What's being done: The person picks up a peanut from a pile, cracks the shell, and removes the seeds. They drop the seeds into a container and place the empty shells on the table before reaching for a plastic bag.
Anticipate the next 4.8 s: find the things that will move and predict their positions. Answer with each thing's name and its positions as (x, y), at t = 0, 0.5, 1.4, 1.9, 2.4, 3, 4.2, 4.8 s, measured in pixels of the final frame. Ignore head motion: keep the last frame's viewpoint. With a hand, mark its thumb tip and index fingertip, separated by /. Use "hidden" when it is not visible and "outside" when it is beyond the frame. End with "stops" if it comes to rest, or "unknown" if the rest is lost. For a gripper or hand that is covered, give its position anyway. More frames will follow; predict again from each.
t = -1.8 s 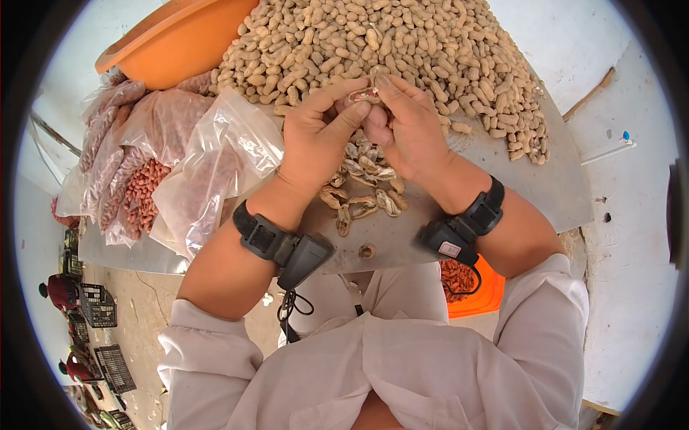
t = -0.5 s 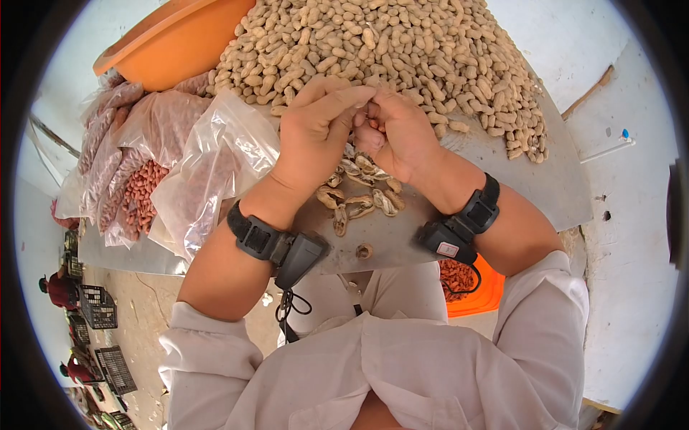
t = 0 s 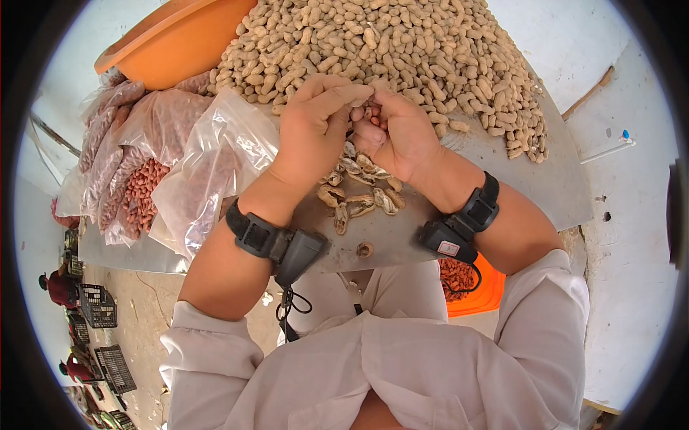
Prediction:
peanut pod: (364, 95) (338, 92) hidden hidden hidden hidden hidden hidden
handful of red peanut kernels: (374, 115) (389, 106) hidden hidden hidden (391, 105) (382, 114) hidden
left hand: (347, 101)/(367, 90) (330, 100)/(336, 77) (357, 103)/(359, 98) (347, 102)/(352, 99) (342, 106)/(348, 107) (385, 158)/(377, 160) (345, 97)/(354, 103) (339, 93)/(348, 100)
right hand: (377, 86)/(363, 104) (384, 93)/(373, 88) (368, 84)/(366, 90) (359, 102)/(350, 95) (371, 86)/(356, 85) (401, 63)/(365, 78) (375, 85)/(353, 84) (363, 94)/(349, 89)

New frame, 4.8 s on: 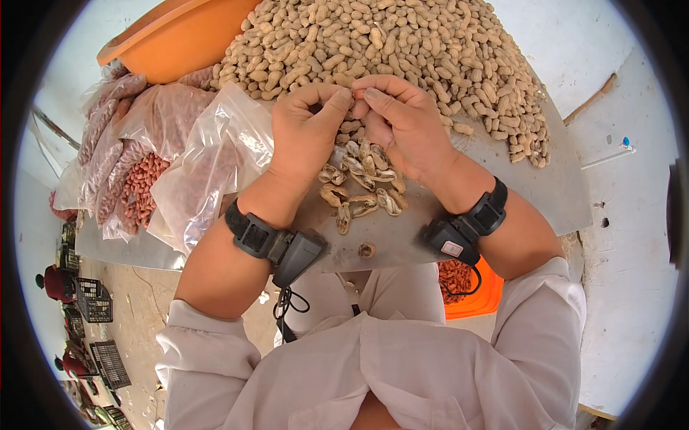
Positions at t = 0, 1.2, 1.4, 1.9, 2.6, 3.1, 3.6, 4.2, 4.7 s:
left hand: (346, 92)/(354, 99) (364, 114)/(367, 113) (365, 123)/(365, 108) (383, 147)/(385, 112) (378, 149)/(382, 122) (342, 119)/(343, 106) (348, 118)/(355, 104) (368, 114)/(364, 97) (363, 103)/(361, 91)
right hand: (370, 93)/(357, 88) (383, 91)/(369, 85) (380, 90)/(367, 90) (282, 94)/(283, 100) (177, 119)/(183, 128) (267, 56)/(268, 61) (401, 122)/(401, 112) (378, 92)/(373, 86) (382, 82)/(370, 78)

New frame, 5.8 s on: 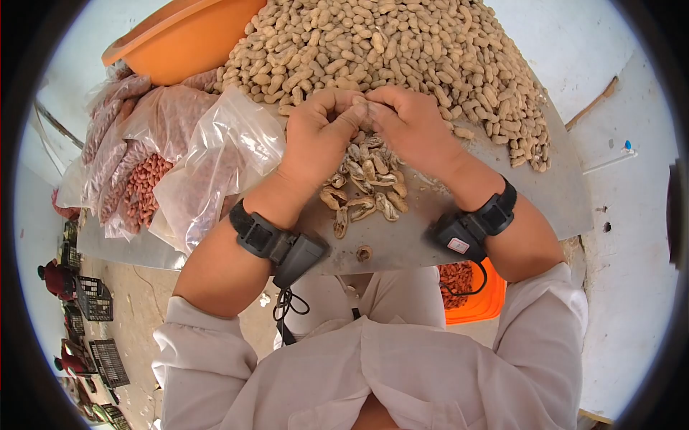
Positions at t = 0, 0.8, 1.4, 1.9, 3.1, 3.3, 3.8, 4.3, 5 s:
peanut pod: (362, 103) (371, 92) (385, 91) (354, 122) hidden hidden hidden hidden hidden
peanut pod: hidden hidden hidden (386, 91) (372, 106) (373, 108) (367, 109) (368, 107) (353, 91)
left hand: (360, 107)/(363, 107) (367, 103)/(372, 99) (368, 111)/(382, 94) (347, 116)/(364, 115) (376, 119)/(379, 96) (375, 119)/(380, 99) (367, 114)/(368, 106) (357, 103)/(370, 99) (342, 94)/(356, 76)
right hand: (374, 107)/(371, 108) (382, 90)/(375, 105) (392, 89)/(384, 99) (397, 88)/(393, 90) (383, 109)/(374, 107) (385, 109)/(371, 103) (365, 124)/(354, 99) (375, 112)/(355, 98) (369, 135)/(356, 129)

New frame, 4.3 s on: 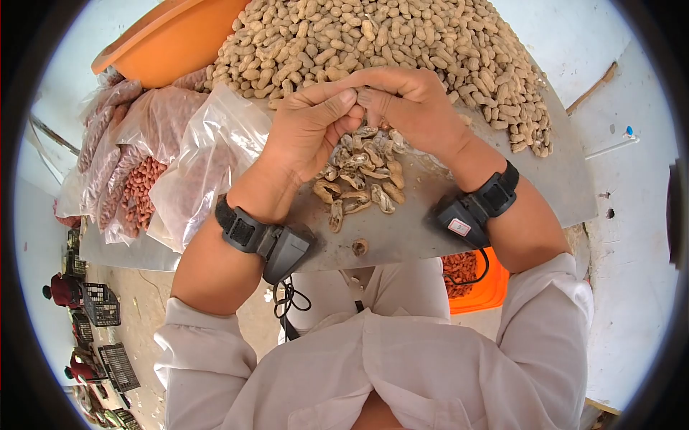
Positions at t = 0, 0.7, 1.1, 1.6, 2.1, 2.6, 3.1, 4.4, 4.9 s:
peanut pod: (356, 96) (341, 80) (343, 83) (353, 91) (353, 94) (350, 95) hidden hidden hidden
left hand: (345, 92)/(359, 87) (328, 84)/(342, 64) (335, 89)/(347, 69) (342, 90)/(353, 83) (343, 94)/(353, 84) (342, 96)/(349, 88) (341, 99)/(349, 112) (342, 96)/(348, 95) (334, 89)/(355, 90)
right hand: (363, 100)/(342, 87) (360, 125)/(347, 119) (372, 85)/(361, 70) (364, 102)/(365, 88) (362, 101)/(365, 95) (366, 97)/(359, 95) (364, 98)/(356, 97) (368, 86)/(359, 87) (371, 81)/(361, 87)

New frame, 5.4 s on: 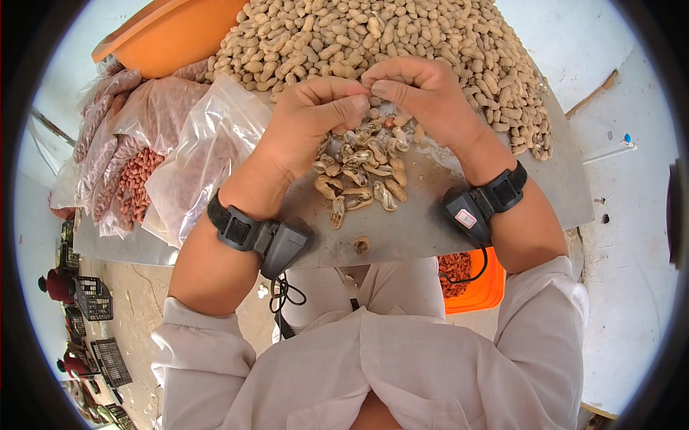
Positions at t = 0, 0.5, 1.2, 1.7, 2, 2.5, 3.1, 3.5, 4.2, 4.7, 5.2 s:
left hand: (361, 94)/(366, 96) (356, 89)/(365, 85) (352, 100)/(364, 98) (350, 102)/(359, 99) (358, 103)/(366, 100) (349, 86)/(369, 97) (361, 91)/(368, 92) (357, 89)/(366, 94) (354, 90)/(355, 87) (356, 86)/(357, 91) (359, 92)/(357, 81)
right hand: (378, 85)/(367, 83) (376, 88)/(369, 79) (373, 99)/(365, 91) (368, 104)/(361, 90) (365, 97)/(360, 85) (376, 84)/(365, 86) (371, 85)/(360, 82) (369, 88)/(358, 79) (368, 86)/(361, 83) (369, 89)/(362, 81) (375, 88)/(370, 79)

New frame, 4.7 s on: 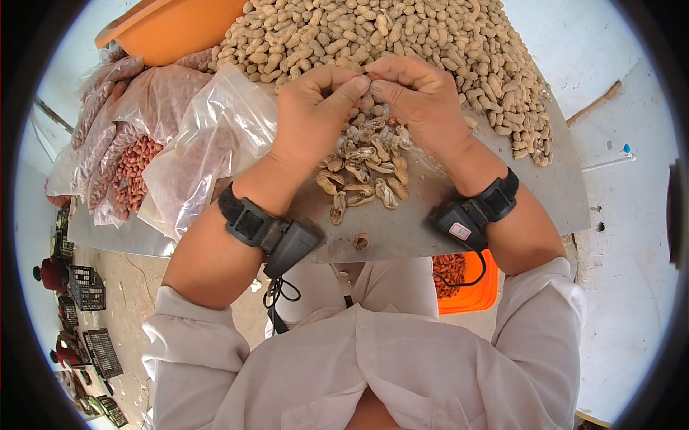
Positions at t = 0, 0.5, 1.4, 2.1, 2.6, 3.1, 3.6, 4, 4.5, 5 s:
left hand: (364, 82)/(364, 86) (367, 88)/(365, 77) (366, 87)/(373, 90) (364, 87)/(373, 90) (363, 85)/(371, 90) (359, 81)/(369, 86) (348, 73)/(360, 82) (358, 82)/(366, 85) stops
right hand: (376, 85)/(370, 77) (383, 85)/(378, 76) (375, 99)/(370, 81) (380, 94)/(368, 83) (393, 85)/(387, 78) (395, 80)/(389, 76) (392, 84)/(379, 77) (398, 76)/(383, 69) (384, 87)/(367, 80) (374, 92)/(365, 82)

